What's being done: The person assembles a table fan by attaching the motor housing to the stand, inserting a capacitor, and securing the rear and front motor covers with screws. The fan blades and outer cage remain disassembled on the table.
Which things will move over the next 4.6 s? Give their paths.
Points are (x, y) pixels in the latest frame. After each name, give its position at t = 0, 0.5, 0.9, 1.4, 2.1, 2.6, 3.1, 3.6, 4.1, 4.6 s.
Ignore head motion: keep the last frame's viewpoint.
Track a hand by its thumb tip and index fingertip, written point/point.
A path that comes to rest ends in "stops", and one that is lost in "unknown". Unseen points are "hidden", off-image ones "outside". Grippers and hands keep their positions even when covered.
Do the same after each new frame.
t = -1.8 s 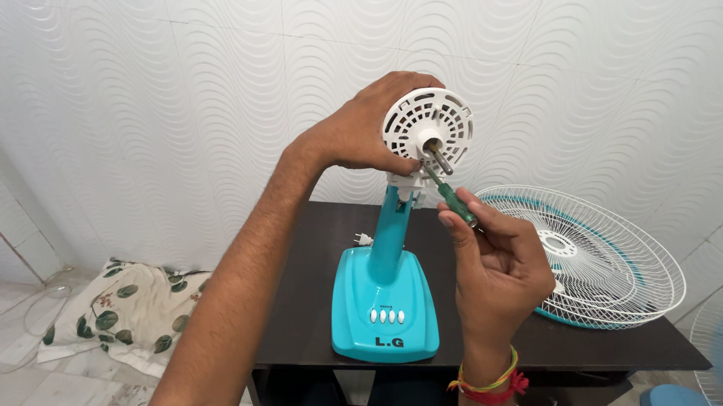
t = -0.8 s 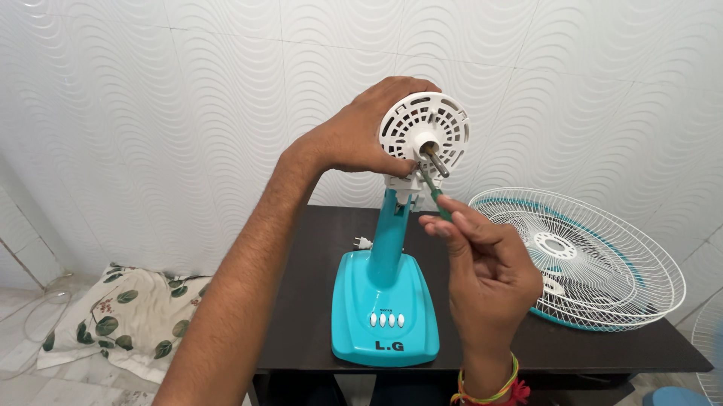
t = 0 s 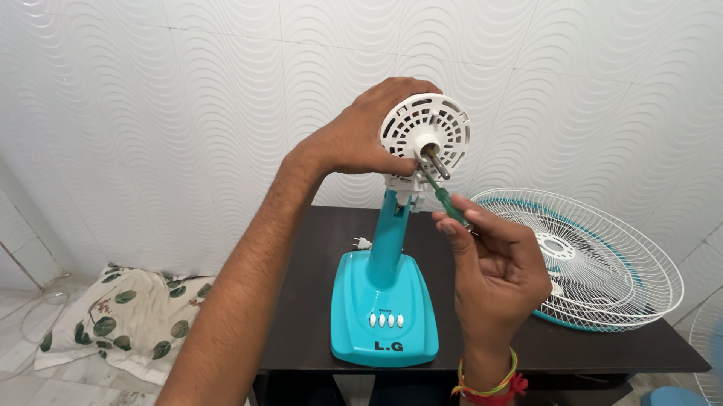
right hand: (454, 223)/(470, 207) (451, 226)/(466, 205) (452, 222)/(462, 206) (453, 225)/(465, 207) (430, 236)/(438, 208) (445, 225)/(459, 213) (436, 237)/(443, 210) (448, 221)/(467, 200) (446, 225)/(458, 214) (453, 217)/(468, 224)

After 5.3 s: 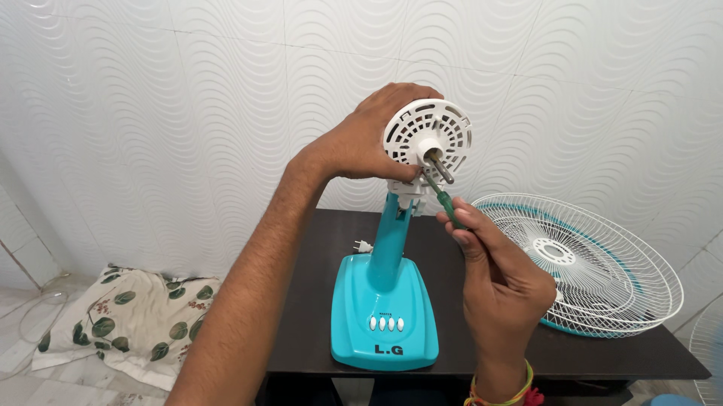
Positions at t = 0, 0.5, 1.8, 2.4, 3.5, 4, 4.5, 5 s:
green screwdriver: (446, 203) (446, 203) (458, 199) (474, 211) (515, 204) (550, 227) (578, 251) (559, 289)
left hand: (410, 181)/(436, 100) (410, 184)/(436, 103) (411, 175)/(437, 101) (402, 173)/(432, 95) (427, 128)/(422, 115) (534, 234)/(543, 220) (539, 276)/(541, 263) (471, 284)/(475, 276)
right hand: (458, 231)/(466, 206) (457, 225)/(472, 206) (472, 212)/(486, 200) (506, 221)/(514, 208) (555, 217)/(563, 206) (593, 240)/(599, 230) (622, 267)/(631, 257) (587, 298)/(596, 288)

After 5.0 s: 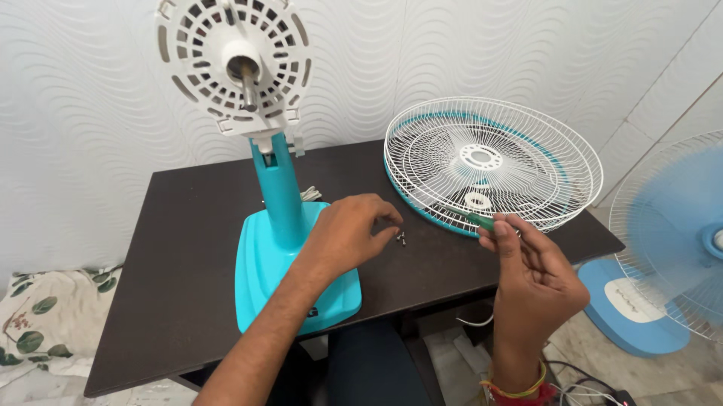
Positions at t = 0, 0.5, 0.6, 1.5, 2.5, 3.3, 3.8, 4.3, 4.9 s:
green screwdriver: (477, 220) (461, 236) (460, 238) (459, 240) (451, 206) (430, 171) (364, 88) (336, 78) (320, 70)
small metal screw: (401, 236) (401, 239) (402, 240) hidden (419, 186) (385, 164) (299, 63) (268, 62) (247, 53)
left hand: (393, 233)/(396, 222) (398, 245)/(403, 236) (399, 244)/(406, 236) (404, 243)/(402, 241) (408, 188)/(413, 177) (336, 195)/(334, 162) (219, 78)/outside (239, 65)/outside (235, 58)/outside
right hand: (504, 224)/(513, 211) (482, 239)/(487, 226) (480, 240)/(485, 227) (479, 240)/(486, 230) (427, 188)/(422, 181) (396, 155)/(396, 152) (314, 69)/(317, 67) (286, 66)/(286, 66) (258, 54)/(264, 50)

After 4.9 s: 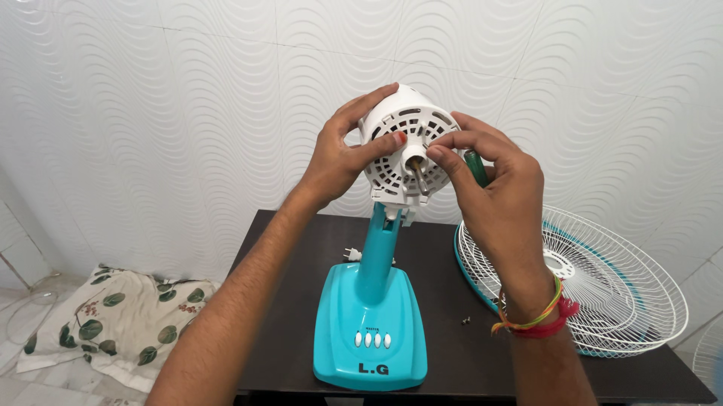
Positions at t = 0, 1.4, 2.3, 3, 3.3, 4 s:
green screwdriver: (477, 169) (460, 150) (474, 150) (547, 165) (543, 182) (477, 169)
small metal screw: (426, 148) (419, 130) stops
left hand: (402, 143)/(396, 91) (400, 145)/(390, 92) (397, 144)/(386, 93) (399, 145)/(388, 94) (418, 154)/(422, 90) (414, 142)/(446, 108)
right hand: (434, 150)/(434, 145) (425, 134)/(430, 125) (423, 136)/(430, 124) (516, 135)/(503, 144) (507, 160)/(500, 164) (471, 171)/(501, 152)

